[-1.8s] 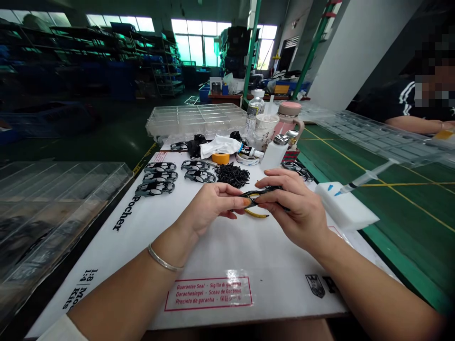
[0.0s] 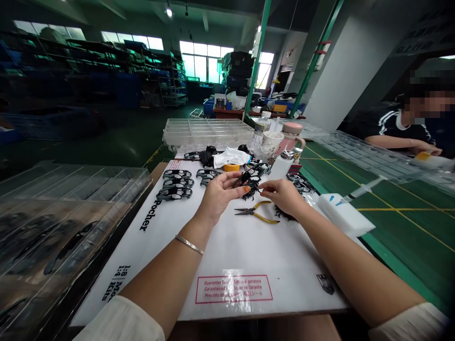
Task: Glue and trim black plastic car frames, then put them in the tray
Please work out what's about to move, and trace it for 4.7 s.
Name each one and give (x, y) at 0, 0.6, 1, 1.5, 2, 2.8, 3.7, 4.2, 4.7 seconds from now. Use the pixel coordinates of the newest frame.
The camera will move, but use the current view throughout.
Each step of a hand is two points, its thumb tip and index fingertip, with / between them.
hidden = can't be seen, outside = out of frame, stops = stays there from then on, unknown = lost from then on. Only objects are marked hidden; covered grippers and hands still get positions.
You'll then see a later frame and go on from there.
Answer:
black plastic car frame: (250, 177) (268, 203) (269, 203) (266, 208) (266, 210) (273, 211) (281, 209) (279, 209) (276, 209)
small black plastic piece: (259, 191) (279, 188) (283, 185) (266, 198) (263, 201) hidden hidden hidden hidden
left hand: (252, 188)/(242, 174) (265, 216)/(262, 188) (262, 214)/(266, 188) (257, 216)/(269, 191) (254, 215)/(272, 192) (258, 210)/(284, 195) (265, 209)/(287, 188) (263, 208)/(285, 188) (260, 210)/(281, 188)
right hand: (263, 193)/(259, 189) (282, 188)/(274, 184) (286, 183)/(280, 181) (273, 196)/(266, 196) (269, 201)/(264, 203) (275, 208)/(266, 202) (282, 206)/(275, 207) (285, 197)/(276, 201) (278, 206)/(273, 207)

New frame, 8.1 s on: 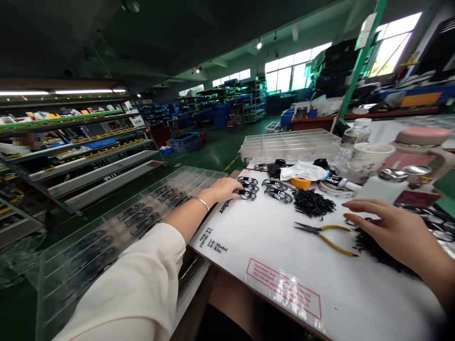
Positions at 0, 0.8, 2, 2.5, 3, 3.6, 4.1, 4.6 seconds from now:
black plastic car frame: (244, 194) (348, 188) (353, 231) (341, 228) (351, 233) stops
left hand: (239, 198)/(242, 190) (328, 196)/(322, 191) (342, 227)/(336, 224) (343, 243)/(343, 233) (352, 250)/(346, 234) (354, 250)/(349, 237) (355, 251)/(349, 237) (354, 249)/(346, 235)
right hand: (347, 215)/(344, 209) (419, 197)/(398, 194) outside outside outside outside/(445, 256) outside/(448, 257) outside/(449, 258)

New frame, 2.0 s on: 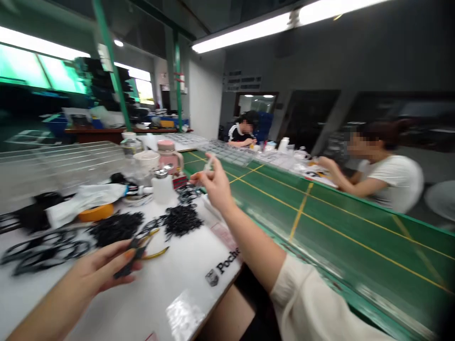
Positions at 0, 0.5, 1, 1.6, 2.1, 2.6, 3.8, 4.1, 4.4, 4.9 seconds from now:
black plastic car frame: (138, 248) (144, 246) (152, 245) (151, 246) (153, 245) (152, 245) (151, 243) (150, 244) stops
glue syringe with blue tip: (207, 168) (177, 201) (172, 219) (170, 222) (171, 221) (171, 220) (171, 219) (169, 221) (169, 222) (180, 196)
left hand: (137, 245)/(141, 239) (147, 256)/(150, 242) (153, 257)/(152, 242) (155, 257)/(153, 242) (155, 256)/(154, 242) (154, 255)/(152, 242) (153, 256)/(151, 242) (152, 255)/(150, 242) (152, 258)/(150, 241) (137, 255)/(147, 239)
right hand: (200, 173)/(205, 156) (192, 177)/(183, 214) (176, 203)/(179, 226) (177, 209)/(176, 227) (176, 209)/(177, 227) (176, 208)/(178, 227) (177, 207)/(179, 226) (176, 211)/(178, 231) (175, 210)/(174, 235) (199, 168)/(179, 186)

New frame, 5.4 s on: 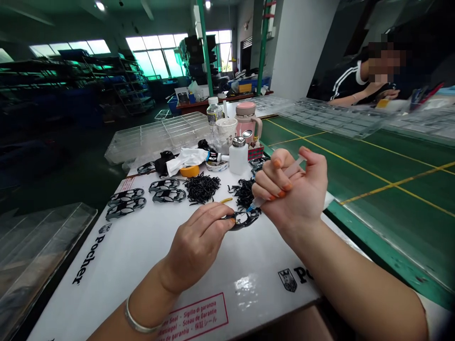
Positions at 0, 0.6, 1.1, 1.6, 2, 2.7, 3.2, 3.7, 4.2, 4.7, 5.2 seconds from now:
black plastic car frame: (240, 218) (243, 220) (242, 220) (242, 219) (242, 219) (237, 218) (195, 200) (186, 200) (185, 193) (186, 193) (200, 199)
glue syringe with blue tip: (283, 176) (283, 180) (283, 180) (287, 178) (287, 178) (290, 174) (311, 151) (300, 164) stops
left hand: (226, 226)/(235, 226) (226, 229)/(233, 228) (226, 227)/(234, 227) (225, 226)/(233, 227) (226, 227)/(234, 227) (223, 226)/(231, 223) (197, 201)/(195, 196) (186, 198)/(187, 193) (181, 194)/(181, 191) (185, 197)/(184, 194) (200, 204)/(197, 200)
right hand: (302, 139)/(287, 166) (295, 149)/(291, 176) (296, 147)/(293, 179) (300, 145)/(296, 179) (302, 142)/(296, 181) (305, 140)/(294, 183) (306, 133)/(307, 151) (256, 169)/(251, 166) (225, 187)/(230, 186) (230, 178)/(228, 179) (207, 198)/(202, 202)

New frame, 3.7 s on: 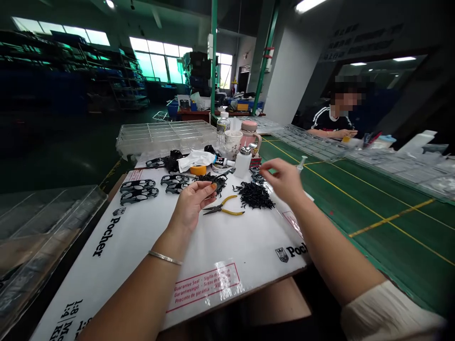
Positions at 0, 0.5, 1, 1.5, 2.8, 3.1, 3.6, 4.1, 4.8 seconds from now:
black plastic car frame: (212, 188) (209, 183) (211, 183) (221, 189) (223, 186) (223, 189) (222, 187) (227, 186) (227, 186)
left hand: (216, 185)/(210, 184) (210, 182)/(203, 182) (213, 184)/(207, 184) (223, 192)/(215, 191) (221, 189)/(212, 183) (222, 190)/(215, 185) (220, 188)/(214, 185) (222, 187)/(215, 184) (228, 193)/(218, 179)
right hand: (264, 171)/(259, 169) (231, 186)/(235, 186) (242, 176)/(239, 177) (227, 188)/(224, 190) (228, 190)/(223, 190) (232, 188)/(227, 192) (230, 188)/(225, 189) (229, 190)/(224, 179) (228, 191)/(229, 180)

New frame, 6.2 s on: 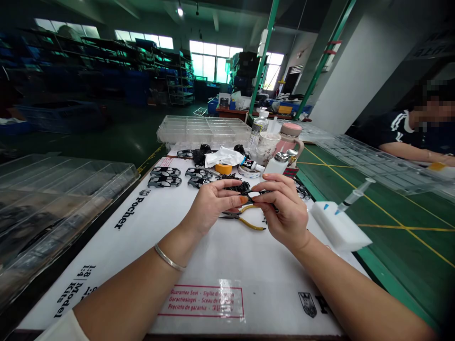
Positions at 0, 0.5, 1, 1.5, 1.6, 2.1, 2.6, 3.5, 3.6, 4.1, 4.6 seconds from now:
black plastic car frame: (252, 194) (255, 193) (255, 194) (251, 194) (251, 194) (251, 193) (250, 192) (248, 191) (249, 192) (239, 178) (235, 179)
left hand: (249, 198)/(242, 183) (246, 193)/(240, 180) (249, 195)/(240, 180) (249, 196)/(241, 181) (249, 196)/(241, 181) (249, 196)/(242, 182) (249, 197)/(241, 181) (249, 198)/(241, 181) (249, 199)/(242, 181) (237, 185)/(227, 173) (236, 185)/(226, 174)
right hand: (262, 199)/(256, 203) (261, 199)/(267, 185) (260, 200)/(259, 195) (260, 200)/(254, 200) (260, 200)/(254, 200) (261, 199)/(254, 200) (259, 199)/(253, 199) (263, 200)/(254, 201) (264, 200)/(254, 202) (263, 190)/(262, 176) (247, 202)/(241, 204)

